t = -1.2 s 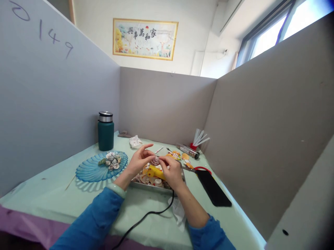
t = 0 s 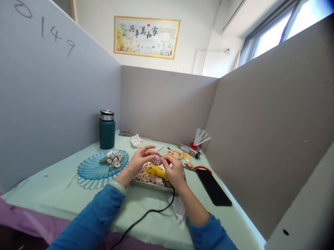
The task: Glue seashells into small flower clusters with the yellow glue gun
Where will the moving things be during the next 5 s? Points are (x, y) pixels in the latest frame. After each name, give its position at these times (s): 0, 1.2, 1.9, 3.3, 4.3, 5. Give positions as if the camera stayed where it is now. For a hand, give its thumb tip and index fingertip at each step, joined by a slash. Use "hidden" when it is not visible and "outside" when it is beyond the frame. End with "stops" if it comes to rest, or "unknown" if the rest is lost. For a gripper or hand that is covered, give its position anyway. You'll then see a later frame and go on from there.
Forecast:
right hand: (162, 159)/(160, 162) (162, 159)/(160, 166) (162, 161)/(163, 170) (160, 160)/(160, 165) (162, 158)/(161, 163) (162, 159)/(160, 166)

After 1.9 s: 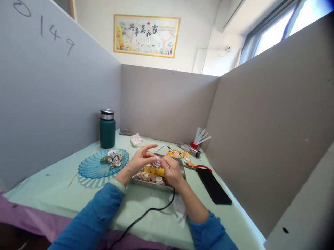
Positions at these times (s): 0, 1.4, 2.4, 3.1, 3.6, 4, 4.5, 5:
right hand: (162, 159)/(163, 168) (160, 159)/(161, 163) (163, 157)/(161, 162) (162, 158)/(160, 165) (162, 158)/(161, 165) (165, 156)/(162, 163) (163, 159)/(158, 157) (162, 159)/(160, 160)

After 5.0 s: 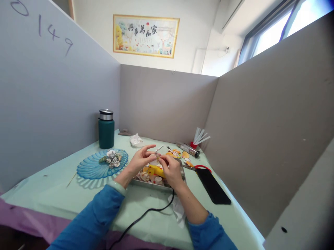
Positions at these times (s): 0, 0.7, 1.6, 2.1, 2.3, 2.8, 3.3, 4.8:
right hand: (161, 159)/(159, 160) (158, 161)/(159, 167) (158, 162)/(159, 169) (160, 160)/(160, 168) (159, 160)/(160, 169) (162, 158)/(163, 167) (162, 159)/(163, 168) (161, 160)/(158, 158)

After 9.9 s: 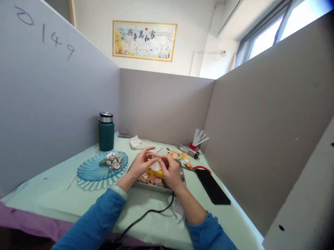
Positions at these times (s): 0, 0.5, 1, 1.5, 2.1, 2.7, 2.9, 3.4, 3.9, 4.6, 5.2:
right hand: (161, 161)/(160, 160) (162, 161)/(159, 161) (158, 163)/(158, 162) (161, 160)/(161, 164) (160, 162)/(157, 160) (161, 161)/(158, 158) (160, 161)/(158, 159) (159, 162)/(157, 161) (161, 160)/(159, 159) (154, 169)/(152, 158) (152, 171)/(153, 155)

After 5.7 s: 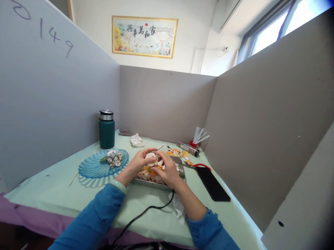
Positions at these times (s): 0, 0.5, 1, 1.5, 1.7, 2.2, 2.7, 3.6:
left hand: (156, 159)/(157, 150) (156, 160)/(158, 152) (156, 160)/(157, 150) (157, 158)/(157, 149) (155, 154)/(155, 148) (153, 151)/(156, 149) (154, 152)/(157, 152) (154, 155)/(157, 151)
right hand: (154, 168)/(155, 154) (153, 167)/(155, 154) (154, 168)/(156, 154) (154, 166)/(157, 154) (157, 164)/(159, 151) (158, 164)/(158, 150) (162, 163)/(158, 150) (164, 158)/(161, 155)

